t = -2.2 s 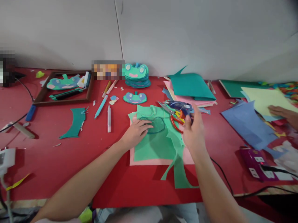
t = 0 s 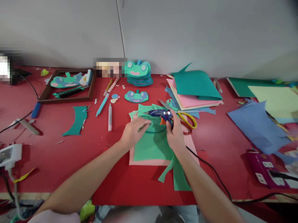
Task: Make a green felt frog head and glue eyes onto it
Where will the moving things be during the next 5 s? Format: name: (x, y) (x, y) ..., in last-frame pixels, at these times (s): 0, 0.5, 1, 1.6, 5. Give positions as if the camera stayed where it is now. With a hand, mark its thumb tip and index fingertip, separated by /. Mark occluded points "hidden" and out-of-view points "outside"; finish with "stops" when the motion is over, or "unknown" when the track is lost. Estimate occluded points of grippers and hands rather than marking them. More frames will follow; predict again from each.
blue hot glue gun: (164, 115) (163, 115) (163, 116) (165, 113) (156, 118)
left hand: (150, 125)/(152, 124) (239, 152)/(237, 153) unknown
right hand: (169, 122)/(171, 110) (169, 123)/(171, 111) (175, 130)/(176, 118) (169, 122)/(175, 109) (155, 130)/(160, 112)

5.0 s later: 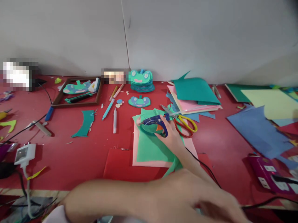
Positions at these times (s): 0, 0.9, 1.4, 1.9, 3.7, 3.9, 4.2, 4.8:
blue hot glue gun: (158, 121) (168, 118) (177, 115) stops
light green felt frog head cutout: (150, 127) (155, 122) (151, 119) (153, 131) (155, 127) (156, 127) (156, 126) (157, 124)
right hand: (157, 133)/(162, 116) (167, 126)/(181, 110) (172, 125)/(192, 110) (172, 125)/(191, 111) (171, 124)/(187, 112) (171, 124)/(187, 112) (172, 124)/(188, 111) (173, 123)/(190, 111)

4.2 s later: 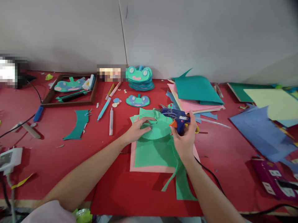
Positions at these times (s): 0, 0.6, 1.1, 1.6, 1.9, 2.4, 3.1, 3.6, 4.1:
blue hot glue gun: (178, 117) (180, 116) (188, 115) (185, 114) (179, 117) (178, 118) (170, 121) (167, 123) (162, 124)
light green felt frog head cutout: (155, 128) (157, 126) (154, 118) (155, 125) (154, 126) (154, 126) (153, 127) stops
left hand: (152, 128)/(155, 121) (150, 124)/(154, 119) (147, 119)/(147, 113) (145, 126)/(147, 117) (142, 129)/(145, 120) (144, 135)/(148, 122) (143, 127)/(144, 119) (139, 127)/(142, 118) (140, 128)/(144, 119)
right hand: (173, 126)/(191, 112) (174, 125)/(193, 112) (179, 123)/(202, 112) (180, 124)/(202, 112) (177, 128)/(193, 112) (176, 128)/(191, 112) (168, 129)/(181, 112) (167, 132)/(176, 113) (164, 132)/(169, 114)

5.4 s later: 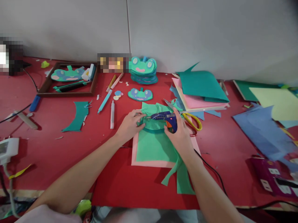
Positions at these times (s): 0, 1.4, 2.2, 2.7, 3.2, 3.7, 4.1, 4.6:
blue hot glue gun: (167, 118) (166, 118) (168, 118) (171, 117) (174, 117) (176, 117) (176, 118) (175, 118)
right hand: (168, 126)/(175, 109) (170, 127)/(171, 110) (172, 127)/(171, 111) (175, 127)/(175, 110) (178, 126)/(178, 110) (181, 126)/(179, 111) (177, 127)/(182, 109) (170, 127)/(183, 109)

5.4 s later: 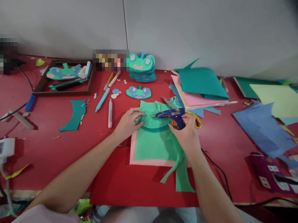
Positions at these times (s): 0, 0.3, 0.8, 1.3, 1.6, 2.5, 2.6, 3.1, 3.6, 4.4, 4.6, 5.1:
blue hot glue gun: (173, 115) (174, 115) (176, 116) (180, 115) (180, 115) (189, 115) (191, 117) (185, 118) (179, 121) (177, 120) (178, 120) (185, 120)
right hand: (171, 125)/(182, 116) (175, 125)/(183, 118) (178, 125)/(183, 123) (182, 125)/(186, 124) (180, 125)/(188, 123) (182, 120)/(183, 122) (182, 120)/(179, 122) (179, 122)/(177, 127) (170, 127)/(175, 126) (174, 128)/(178, 130) (176, 128)/(177, 127) (181, 127)/(181, 126)

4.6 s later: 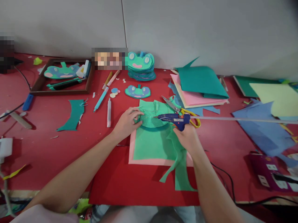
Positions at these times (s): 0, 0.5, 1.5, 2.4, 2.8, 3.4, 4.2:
blue hot glue gun: (177, 120) (184, 119) (187, 119) (174, 121) (166, 122) stops
right hand: (175, 127)/(176, 126) (180, 126)/(181, 125) (185, 126)/(185, 126) (168, 126)/(169, 131) (161, 128)/(163, 130) stops

